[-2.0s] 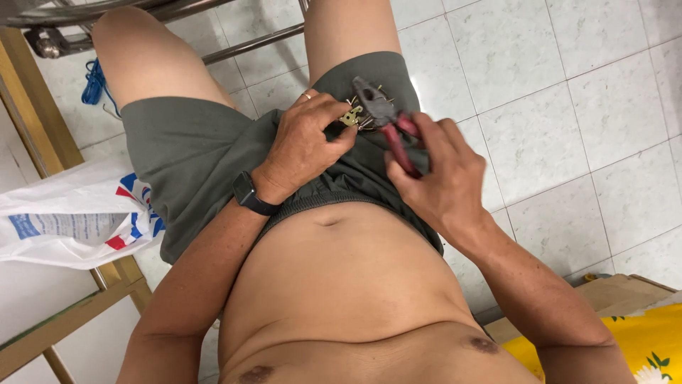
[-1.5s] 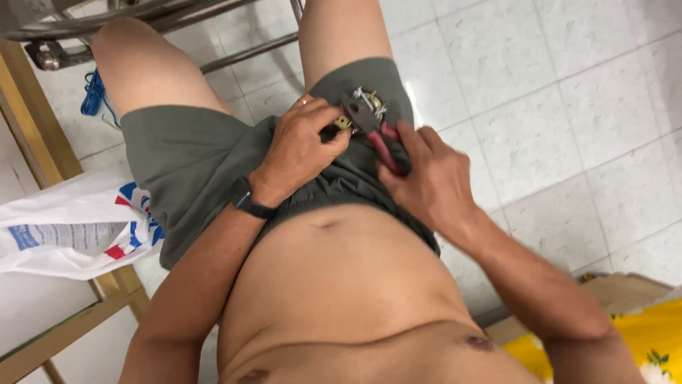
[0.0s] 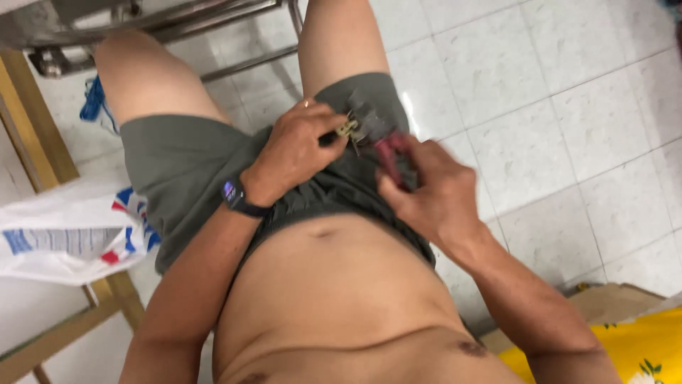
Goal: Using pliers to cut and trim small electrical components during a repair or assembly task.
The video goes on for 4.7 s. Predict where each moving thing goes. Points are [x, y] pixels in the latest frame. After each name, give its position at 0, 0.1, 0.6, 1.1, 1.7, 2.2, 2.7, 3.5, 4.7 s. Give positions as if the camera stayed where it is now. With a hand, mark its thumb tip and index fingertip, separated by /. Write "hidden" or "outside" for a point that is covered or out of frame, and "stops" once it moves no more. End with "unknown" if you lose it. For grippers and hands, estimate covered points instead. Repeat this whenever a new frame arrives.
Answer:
red-handled pliers: [384, 141] [397, 141] [389, 143] [375, 144] [379, 146] [377, 143] [382, 151] [398, 143] [403, 181]
right hand: [372, 168]/[391, 142] [384, 165]/[404, 141] [372, 170]/[397, 145] [371, 170]/[392, 145] [373, 173]/[394, 148] [376, 166]/[398, 143] [381, 166]/[397, 148] [379, 170]/[408, 147] [376, 185]/[395, 187]

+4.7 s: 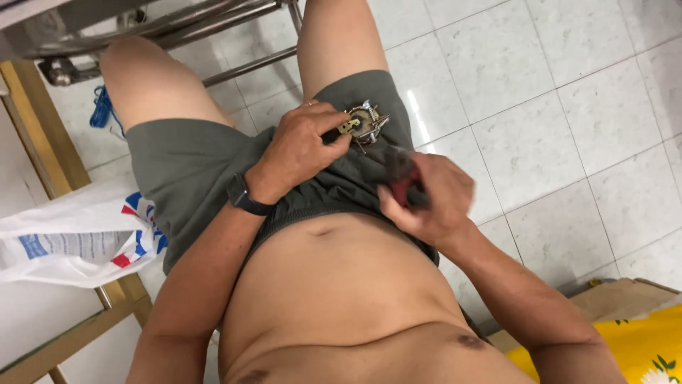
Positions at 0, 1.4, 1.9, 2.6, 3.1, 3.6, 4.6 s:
red-handled pliers: [403, 176] [412, 99] [470, 115] [480, 103] [475, 99] [470, 101] [491, 116]
small brass and black switch component: [347, 126] [346, 110] [390, 140] [408, 141] [412, 142] [410, 144] [402, 127]
left hand: [354, 129]/[354, 118] [359, 127]/[358, 100] [406, 154]/[404, 124] [398, 131]/[410, 130] [398, 129]/[411, 131] [397, 132]/[409, 135] [404, 156]/[426, 121]
right hand: [376, 181]/[394, 183] [365, 120]/[362, 116] [413, 132]/[397, 129] [433, 127]/[418, 143] [434, 128]/[419, 144] [426, 129]/[413, 144] [440, 145]/[420, 131]

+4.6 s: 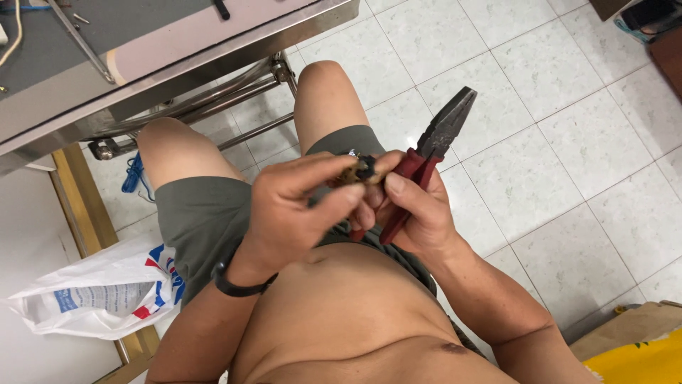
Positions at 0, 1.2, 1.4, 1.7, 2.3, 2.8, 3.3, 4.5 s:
red-handled pliers: [424, 158] [404, 140] [401, 141] [401, 141] [421, 147] [436, 158] [420, 156] [414, 153]
small brass and black switch component: [357, 171] [362, 192] [366, 192] [363, 190] [372, 182] [369, 186] [380, 195] [365, 176]
left hand: [361, 191]/[374, 165] [350, 190]/[372, 212] [356, 180]/[364, 218] [357, 174]/[374, 210] [367, 190]/[378, 188] [376, 190]/[370, 181] [378, 189]/[373, 189] [359, 171]/[359, 170]
right hand: [392, 182]/[376, 173] [378, 156]/[360, 174] [377, 167]/[370, 180] [377, 166]/[380, 180] [391, 171]/[372, 165] [394, 184]/[383, 165] [388, 177]/[383, 184] [386, 161]/[373, 167]

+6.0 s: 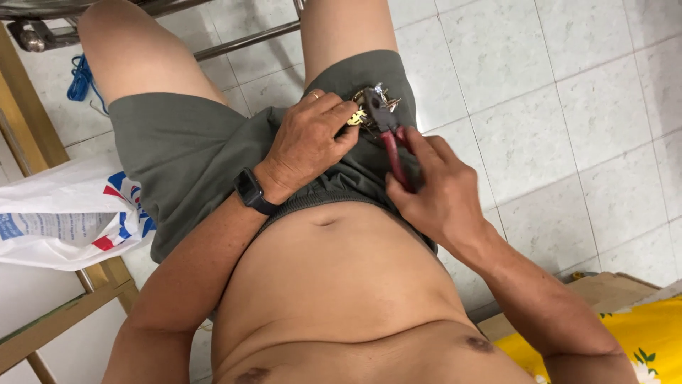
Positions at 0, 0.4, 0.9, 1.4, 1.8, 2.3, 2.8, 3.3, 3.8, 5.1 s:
red-handled pliers: [390, 132] [404, 145] [396, 144] [386, 134] [401, 143] [393, 140] [385, 131] [383, 133] [391, 132] [417, 152]
left hand: [355, 119]/[355, 110] [355, 122]/[356, 109] [358, 118]/[358, 106] [359, 118]/[359, 107] [360, 118]/[355, 105] [362, 118]/[356, 100] [364, 117]/[358, 101] [362, 121]/[358, 105] [366, 123]/[362, 107] [369, 117]/[366, 102]
right hand: [391, 173]/[407, 130] [395, 181]/[421, 138] [383, 176]/[400, 136] [386, 170]/[402, 134] [388, 174]/[419, 130] [386, 172]/[402, 133] [384, 165]/[401, 130] [386, 164]/[402, 129] [406, 154]/[405, 135] [399, 175]/[410, 135]

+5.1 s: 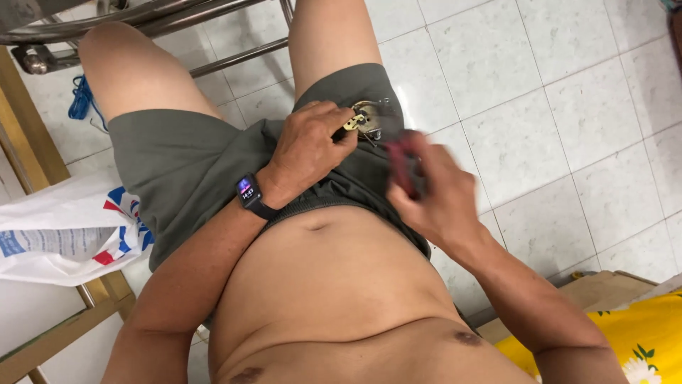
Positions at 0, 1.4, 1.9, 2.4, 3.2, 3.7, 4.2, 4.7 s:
red-handled pliers: [403, 158] [394, 157] [449, 96] [370, 121] outside outside outside outside
small brass and black switch component: [353, 122] [352, 122] [332, 105] [325, 108] outside outside outside outside
round metal magnet with screws stuck on it: [367, 117] [367, 117] [367, 117] [348, 126] outside outside outside outside
left hand: [358, 126]/[354, 112] [361, 125]/[354, 111] [327, 110]/[338, 106] [327, 120]/[331, 83] outside outside outside outside
right hand: [387, 180]/[396, 141] [380, 182]/[404, 147] [414, 109]/[426, 95] [341, 137]/[359, 101] outside outside outside outside

